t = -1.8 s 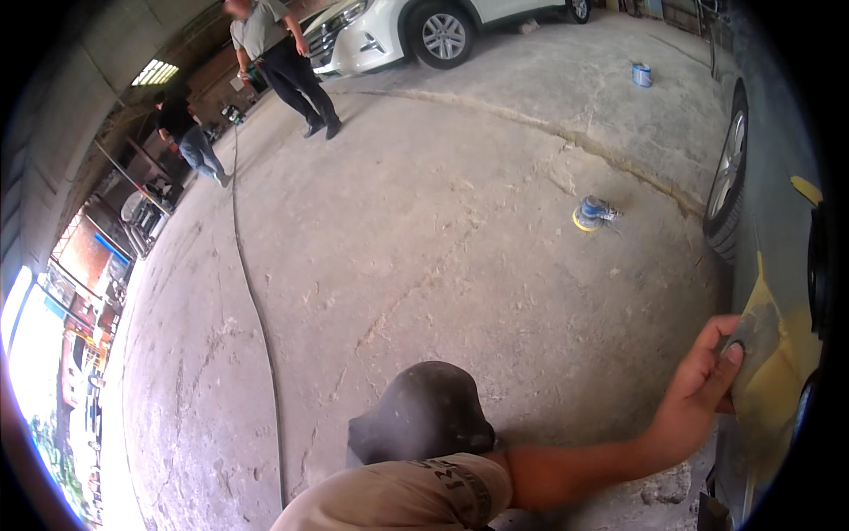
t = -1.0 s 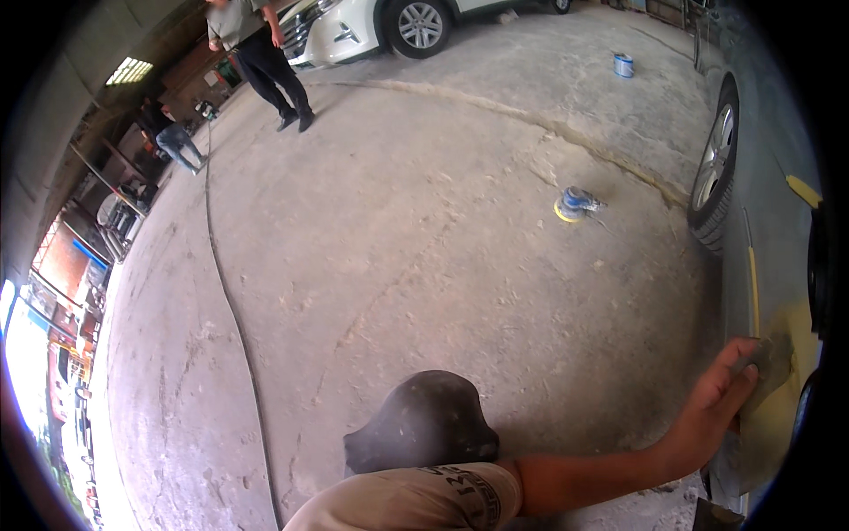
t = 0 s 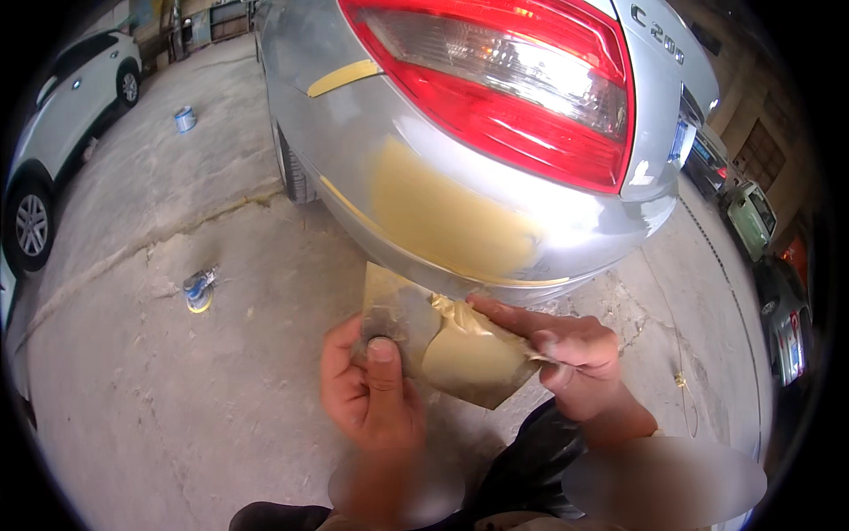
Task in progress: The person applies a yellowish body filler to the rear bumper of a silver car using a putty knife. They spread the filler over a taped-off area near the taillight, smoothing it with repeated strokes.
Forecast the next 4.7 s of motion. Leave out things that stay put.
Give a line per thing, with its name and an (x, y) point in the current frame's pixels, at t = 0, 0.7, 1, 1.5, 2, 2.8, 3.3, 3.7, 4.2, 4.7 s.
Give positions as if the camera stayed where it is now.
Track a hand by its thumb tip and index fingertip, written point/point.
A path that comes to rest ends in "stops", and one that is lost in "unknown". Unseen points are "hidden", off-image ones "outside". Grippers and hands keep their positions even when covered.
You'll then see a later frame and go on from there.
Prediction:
wide metal scraper with a heap of yellow filler: (444, 339) (233, 315) (223, 315) (223, 307) (231, 296) (245, 301) (238, 308) (345, 274) (403, 264) (444, 206)
thin metal putty spreader: (511, 340) (607, 202) (424, 155) (408, 139) (452, 174) (543, 225) (574, 242) (561, 271) (539, 311) (515, 352)
left hand: (379, 349)/(368, 313) (199, 348)/(196, 325) (189, 353)/(186, 331) (187, 348)/(190, 328) (195, 342)/(196, 317) (215, 327)/(216, 299) (223, 340)/(222, 313) (288, 286)/(294, 260) (355, 275)/(359, 250) (356, 213)/(350, 182)
right hand: (535, 374)/(515, 344) (627, 243)/(609, 212) (416, 208)/(394, 191) (400, 191)/(390, 171) (443, 222)/(428, 206) (532, 267)/(508, 256) (567, 289)/(548, 277) (585, 351)/(579, 330) (546, 353)/(535, 351) (548, 352)/(527, 331)

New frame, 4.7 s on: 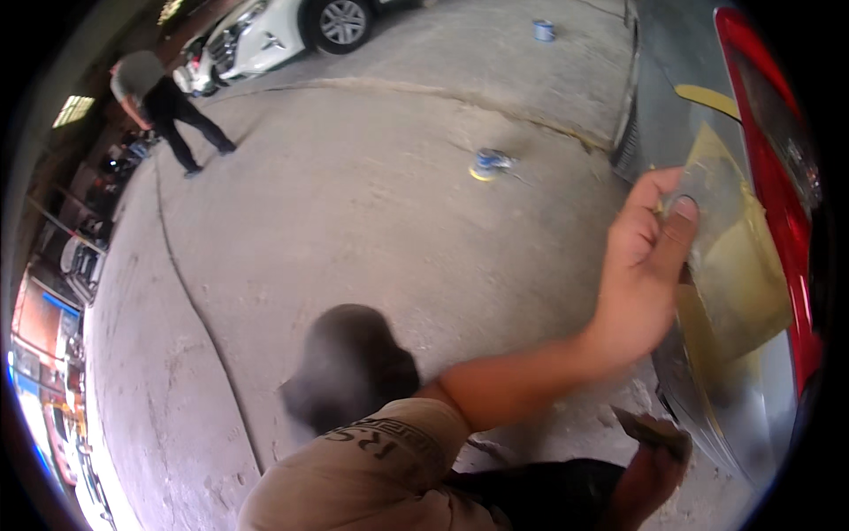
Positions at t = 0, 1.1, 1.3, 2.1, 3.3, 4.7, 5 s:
wide metal scraper with a heap of yellow filler: (732, 252) (592, 319) (597, 303) (577, 148) (720, 127) (693, 39) (691, 46)
thin metal putty spreader: (650, 430) (644, 402) (587, 394) (636, 485) (728, 206) (771, 395) (773, 380)
left hand: (685, 199)/(691, 179) (599, 242)/(635, 244) (606, 215)/(634, 215) (594, 81)/(613, 83) (702, 72)/(722, 83) outside outside
right hand: (662, 457)/(671, 427) (547, 485)/(657, 416) (541, 412)/(597, 377) (645, 512)/(662, 494) (686, 185)/(720, 176) (763, 403)/(769, 402) (762, 385)/(768, 387)

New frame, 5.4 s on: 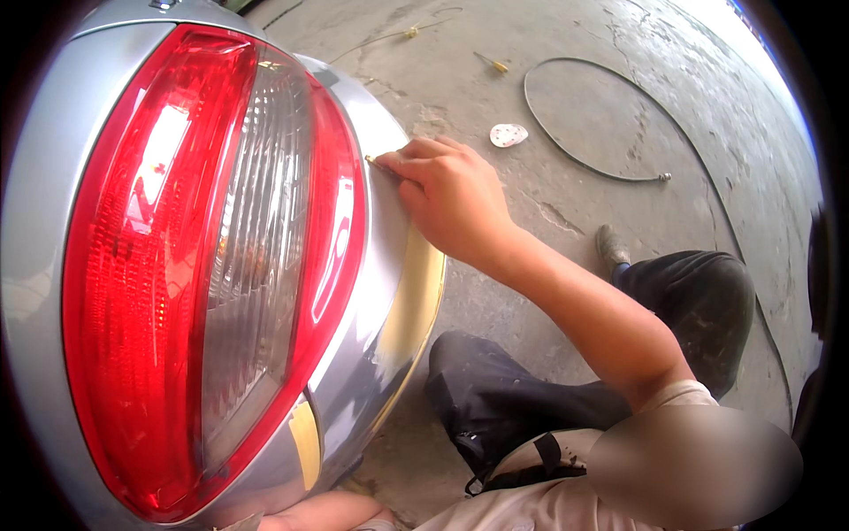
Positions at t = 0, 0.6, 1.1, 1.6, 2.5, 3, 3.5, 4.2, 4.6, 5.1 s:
wide metal scraper with a heap of yellow filler: (241, 524) (228, 525) (213, 525) (191, 505) (488, 466) (573, 438) outside outside outside (200, 514)
thin metal putty spreader: (379, 165) (389, 214) (375, 279) (460, 327) (621, 403) (641, 395) (525, 147) (377, 136) (424, 219) (441, 366)
left hand: outside outside outside outside (386, 485)/(356, 442) (503, 404)/(516, 355) outside outside outside outside
right hand: (409, 180)/(388, 168) (419, 245)/(395, 217) (400, 330)/(389, 282) (488, 349)/(460, 317) (625, 439)/(614, 446) (650, 330)/(619, 330) (535, 126)/(524, 111) (400, 146)/(377, 135) (414, 247)/(394, 217) (482, 399)/(450, 372)

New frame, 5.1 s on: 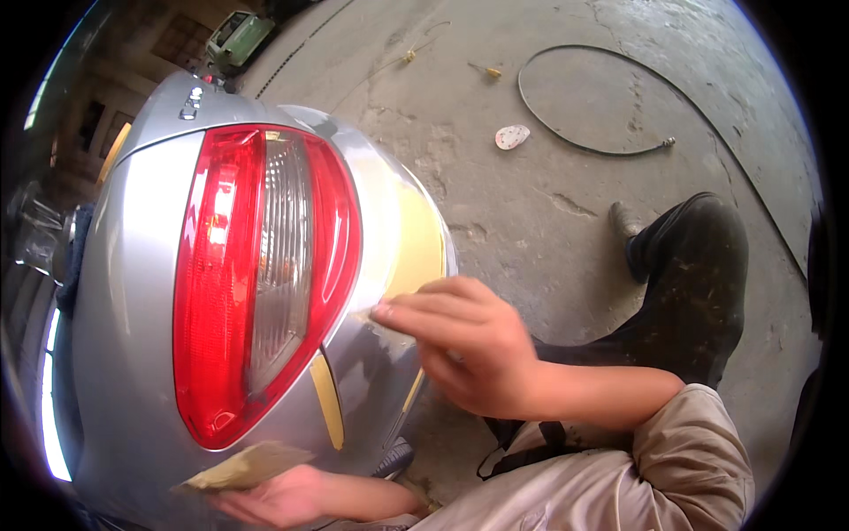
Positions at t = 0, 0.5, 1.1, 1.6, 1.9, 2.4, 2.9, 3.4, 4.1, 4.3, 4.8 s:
wide metal scraper with a heap of yellow filler: (245, 467) (228, 471) (239, 476) (248, 481) (243, 483) (233, 481) (217, 469) (420, 408) (339, 414) (387, 363) (418, 217)
thin metal putty spreader: (385, 321) (445, 184) (379, 163) (390, 205) (400, 241) (395, 323) (470, 306) (472, 415) (641, 133) (657, 81) (506, 37)
left hand: (225, 497)/(202, 485) (216, 506)/(191, 496) (214, 527)/(200, 530) (212, 527)/outside (214, 529)/outside (219, 529)/(201, 528) (209, 501)/(183, 492) (363, 436)/(337, 402) (310, 457)/(282, 440) (360, 405)/(326, 393) (415, 220)/(374, 234)
right hand: (426, 349)/(383, 321) (462, 193)/(436, 178) (402, 170)/(382, 161) (412, 222)/(395, 203) (415, 270)/(397, 239) (404, 360)/(385, 311) (487, 313)/(471, 268) (530, 449)/(478, 420) (678, 107)/(658, 101) (690, 69)/(670, 58) (514, 18)/(503, 24)

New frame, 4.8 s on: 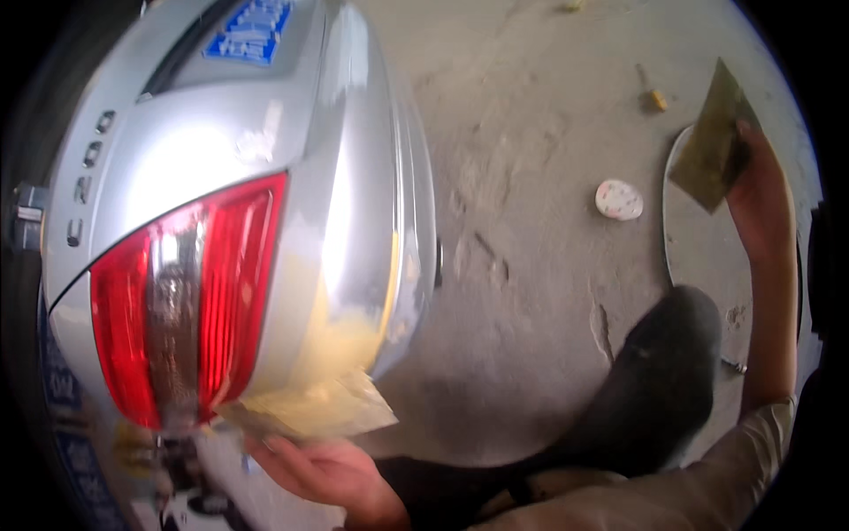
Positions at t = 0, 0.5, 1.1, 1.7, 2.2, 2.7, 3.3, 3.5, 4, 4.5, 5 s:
wide metal scraper with a heap of yellow filler: (312, 409) (229, 482) (291, 464) (295, 462) (295, 475) (285, 470) (273, 456) (273, 462) (277, 461) (298, 468) (256, 460)
thin metal putty spreader: (712, 138) (496, 105) (447, 300) (452, 371) (458, 394) (471, 377) (418, 407) (422, 372) (407, 357) (351, 475) (354, 451)
left hand: (277, 450)/(243, 429) outside/(174, 503) (266, 480)/(229, 456) (278, 484)/(252, 464) (281, 506)/(253, 491) (268, 508)/(245, 490) (256, 493)/(234, 472) (256, 496)/(234, 476) (261, 493)/(239, 474) (286, 496)/(267, 484) (256, 496)/(235, 490)
right hand: (747, 130)/(724, 115) (533, 37)/(514, 25) (458, 313)/(453, 290) (459, 380)/(462, 360) (461, 409)/(468, 390) (478, 385)/(478, 368) (430, 416)/(422, 411) (432, 384)/(425, 373) (425, 366)/(409, 360) (351, 489)/(335, 491) (366, 463)/(350, 460)

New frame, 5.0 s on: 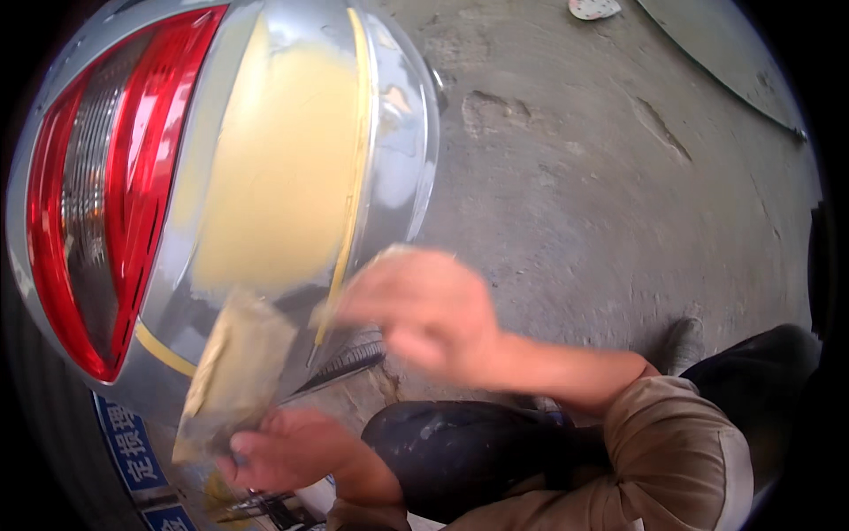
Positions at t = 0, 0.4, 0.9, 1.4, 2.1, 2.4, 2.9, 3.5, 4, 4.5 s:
wide metal scraper with a heap of yellow filler: (236, 374) (255, 373) (266, 387) (267, 391) (288, 365) (266, 353) (294, 379) (297, 391) (299, 394) (307, 379)
thin metal putty spreader: (365, 285) (405, 93) (389, 95) (384, 146) (441, 200) (351, 377) (517, 114) (392, 72) (384, 145) (387, 219)
left hand: (231, 434)/(214, 438) (243, 430)/(220, 419) (251, 440)/(232, 429) (253, 442)/(236, 430) (250, 413)/(233, 390) (276, 388)/(263, 354) (251, 411)/(229, 383) (260, 423)/(240, 394) (262, 421)/(243, 396) (259, 410)/(239, 383)
right hand: (398, 315)/(360, 304) (429, 109)/(406, 86) (409, 119)/(389, 92) (400, 174)/(385, 137) (453, 225)/(436, 189) (398, 383)/(332, 376) (525, 112)/(520, 95) (425, 96)/(399, 68) (412, 176)/(396, 140) (424, 239)/(403, 203)

